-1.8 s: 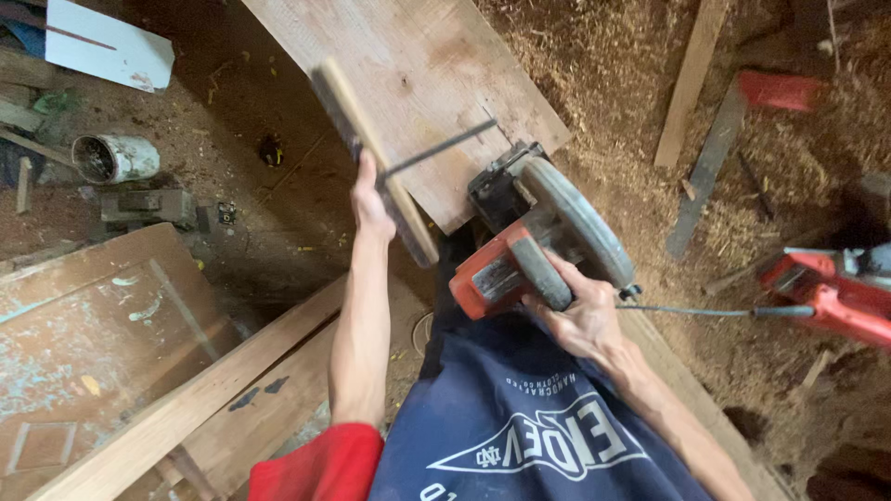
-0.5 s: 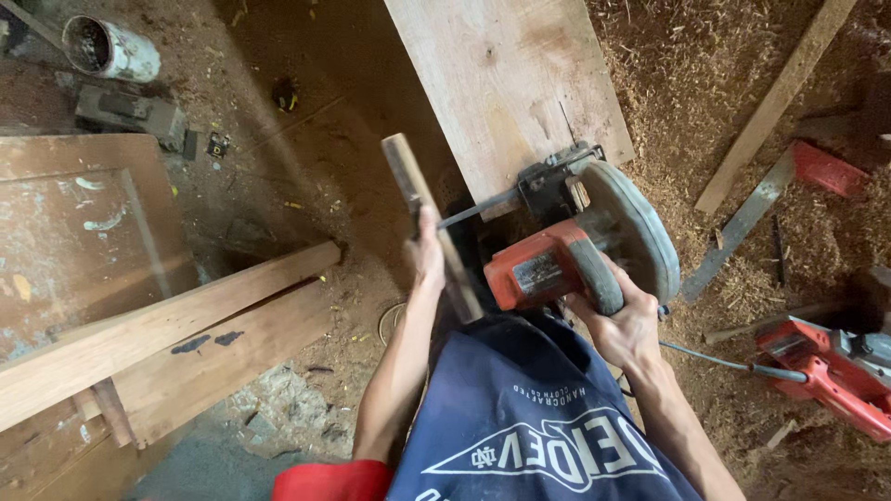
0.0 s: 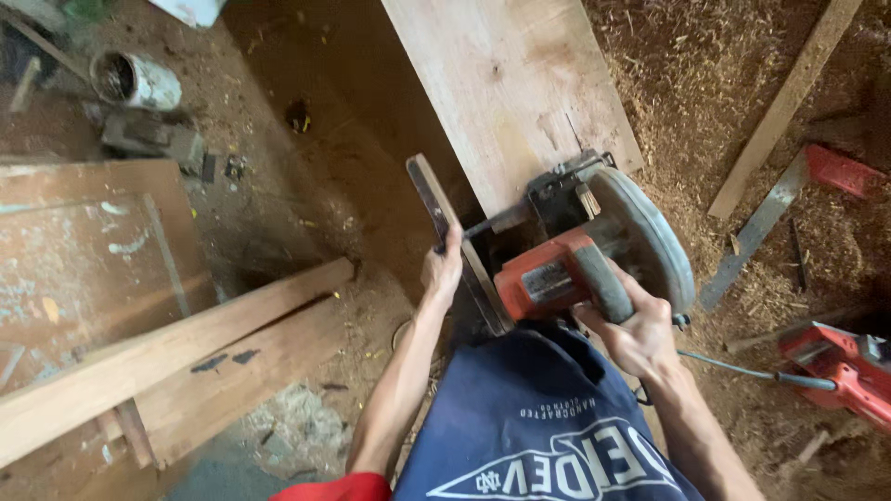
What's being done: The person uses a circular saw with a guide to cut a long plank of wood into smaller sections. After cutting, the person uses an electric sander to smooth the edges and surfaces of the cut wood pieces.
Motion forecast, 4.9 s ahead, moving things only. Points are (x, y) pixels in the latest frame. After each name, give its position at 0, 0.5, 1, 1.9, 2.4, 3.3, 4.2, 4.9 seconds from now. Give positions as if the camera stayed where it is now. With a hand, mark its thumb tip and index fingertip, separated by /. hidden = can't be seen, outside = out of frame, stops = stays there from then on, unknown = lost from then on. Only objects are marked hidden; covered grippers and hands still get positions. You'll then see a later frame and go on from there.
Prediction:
red and grey circular saw: (596, 253) (590, 254) (577, 248) (588, 245) (599, 250) (616, 256) (615, 252) (616, 239)
wooden saw guide with metal rod: (457, 242) (456, 216) (463, 205) (450, 200) (429, 187) (435, 189) (436, 190) (460, 203)
left hand: (457, 225)/(452, 246) (469, 226)/(433, 227) (532, 203)/(514, 193) (488, 214)/(450, 207) (484, 200)/(413, 197) (492, 206)/(414, 183) (487, 197)/(427, 183) (470, 196)/(451, 186)
right hand: (577, 312)/(595, 256) (575, 309)/(591, 257) (568, 304)/(586, 257) (572, 312)/(590, 255) (570, 330)/(583, 262) (581, 347)/(596, 274) (585, 343)/(594, 271) (599, 308)/(614, 263)

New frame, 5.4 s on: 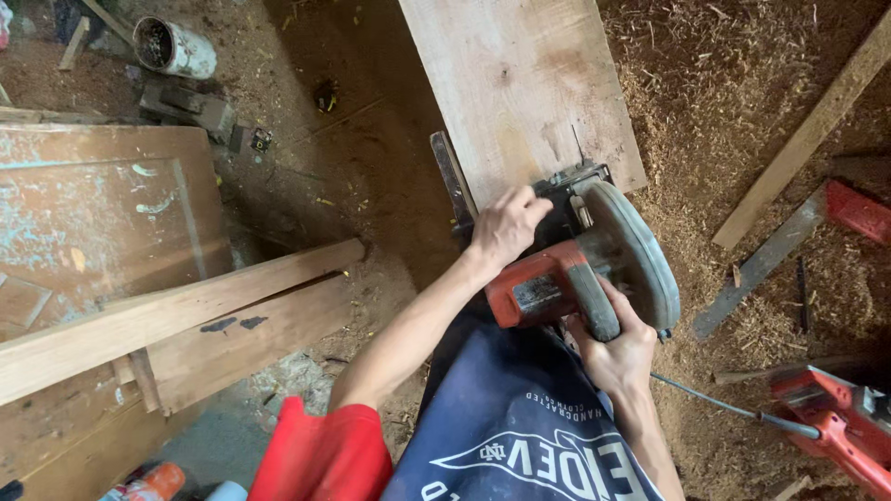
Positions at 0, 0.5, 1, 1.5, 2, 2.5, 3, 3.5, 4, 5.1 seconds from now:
red and grey circular saw: (585, 262) (583, 264) (579, 260) (583, 255) (580, 255) (581, 260) (602, 267) (611, 270) (620, 275) (625, 264)
wooden saw guide with metal rod: (458, 203) (462, 212) (463, 214) (473, 210) (471, 209) (468, 206) (484, 224) (456, 204) (457, 205) (452, 177)
left hand: (537, 205)/(546, 205) (531, 206)/(537, 210) (538, 201)/(519, 214) (532, 209)/(521, 205) (539, 197)/(512, 226) (547, 198)/(543, 221) (472, 228)/(439, 218) (470, 215)/(469, 221) (472, 207)/(470, 224) (474, 183)/(455, 202)
right hand: (571, 320)/(595, 277) (572, 319)/(588, 278) (567, 314)/(584, 272) (574, 316)/(589, 271) (573, 315)/(591, 269) (567, 316)/(588, 275) (591, 325)/(606, 302) (578, 320)/(588, 298) (582, 343)/(590, 305) (582, 325)/(595, 294)

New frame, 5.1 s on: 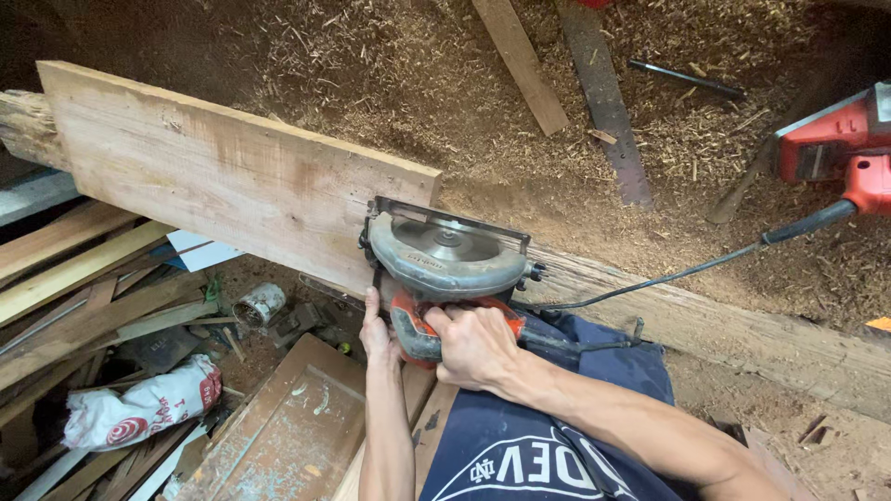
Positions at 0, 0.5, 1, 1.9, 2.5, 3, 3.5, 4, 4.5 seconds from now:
red and grey circular saw: (445, 274) (439, 274) (441, 272) (414, 259) (429, 261) (453, 273) (465, 284) (476, 295) (483, 304)
wooden saw guide with metal rod: (361, 299) (357, 299) (359, 300) (366, 292) (401, 272) (418, 285) (412, 302) (405, 317) (375, 344)
left hand: (370, 292)/(392, 300) (365, 289)/(387, 288) (367, 287)/(385, 287) (350, 297)/(380, 278) (394, 276)/(402, 262) (423, 289)/(429, 285) (440, 275)/(415, 270) (416, 308)/(415, 305) (401, 336)/(377, 335)
right hand: (449, 354)/(437, 323) (448, 352)/(430, 323) (446, 352)/(428, 317) (446, 329)/(420, 295) (461, 306)/(461, 285) (486, 318)/(486, 300) (493, 337)/(485, 309) (523, 351)/(506, 315) (547, 367)/(530, 320)

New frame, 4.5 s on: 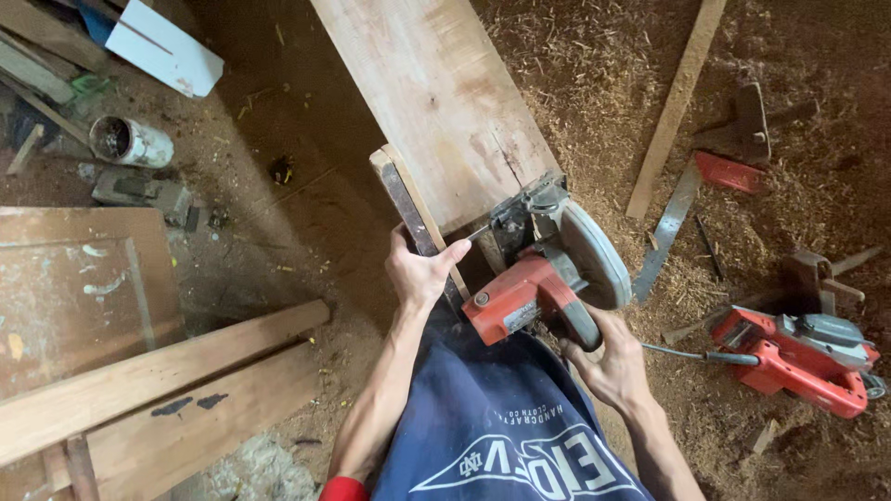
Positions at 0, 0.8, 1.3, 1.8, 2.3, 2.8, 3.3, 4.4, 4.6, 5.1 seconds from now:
right hand: (564, 344)/(582, 305) (504, 218)/(502, 245) (507, 242)/(518, 217) (505, 241)/(508, 227) (559, 231)/(556, 192) (557, 235)/(561, 199) (557, 235)/(561, 199) (512, 225)/(523, 244) (510, 220)/(513, 246) (503, 236)/(518, 236)

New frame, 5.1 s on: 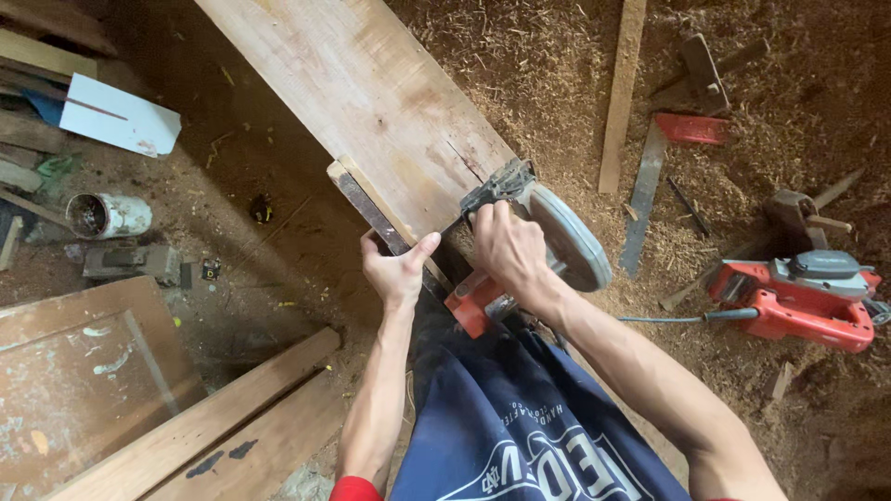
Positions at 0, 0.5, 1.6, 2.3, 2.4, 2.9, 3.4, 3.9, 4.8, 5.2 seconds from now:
red and grey circular saw: (526, 248) (529, 248) (513, 254) (497, 254) (496, 254) (484, 253) (487, 256) (484, 264) (497, 269) (496, 237)
wooden saw guide with metal rod: (388, 227) (389, 231) (383, 244) (398, 252) (398, 250) (380, 245) (352, 244) (335, 234) (351, 249) (411, 216)
left hand: (433, 232)/(390, 220) (432, 233)/(391, 224) (421, 242)/(383, 235) (417, 248)/(387, 246) (418, 258)/(396, 243) (405, 255)/(387, 236) (389, 237)/(346, 234) (382, 229)/(329, 231) (375, 263)/(328, 253) (488, 304)/(464, 249)
right hand: (477, 224)/(492, 220) (476, 225)/(495, 219) (524, 278)/(545, 247) (504, 312)/(507, 285) (499, 314)/(504, 284) (484, 306)/(492, 277) (467, 327)/(467, 283) (461, 333)/(462, 295) (472, 335)/(474, 292) (471, 317)/(473, 254)

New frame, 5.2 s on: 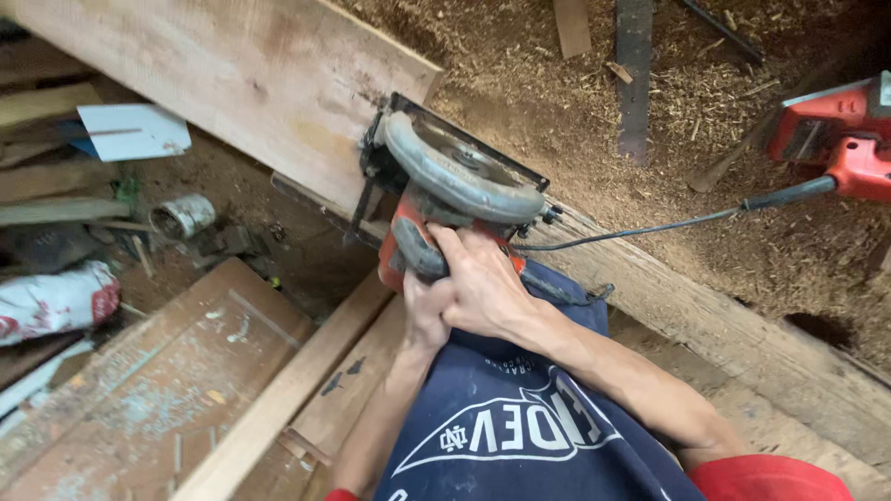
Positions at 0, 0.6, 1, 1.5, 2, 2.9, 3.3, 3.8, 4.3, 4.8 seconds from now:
red and grey circular saw: (452, 195) (415, 203) (400, 217) (292, 269) (281, 260) (328, 196) (382, 178) (396, 188) (404, 194) (352, 193)
wooden saw guide with metal rod: (337, 216) (297, 229) (303, 218) (219, 270) (196, 250) (258, 207) (327, 190) (343, 197) (346, 204) (294, 203)
left hand: (448, 284)/(427, 217) (419, 246)/(409, 226) (384, 281)/(382, 247) (244, 333)/(255, 295) (218, 325)/(230, 293) (270, 256)/(277, 234) (283, 233)/(272, 247) (317, 238)/(309, 250) (351, 244)/(345, 257) (311, 236)/(296, 234)
right hand: (451, 294)/(432, 224) (541, 193)/(515, 230) (512, 243)/(508, 253) (368, 313)/(370, 251) (368, 290)/(366, 235) (422, 245)/(430, 225) (503, 231)/(501, 237) (483, 232)/(483, 245) (471, 229)/(473, 247) (427, 228)/(435, 246)

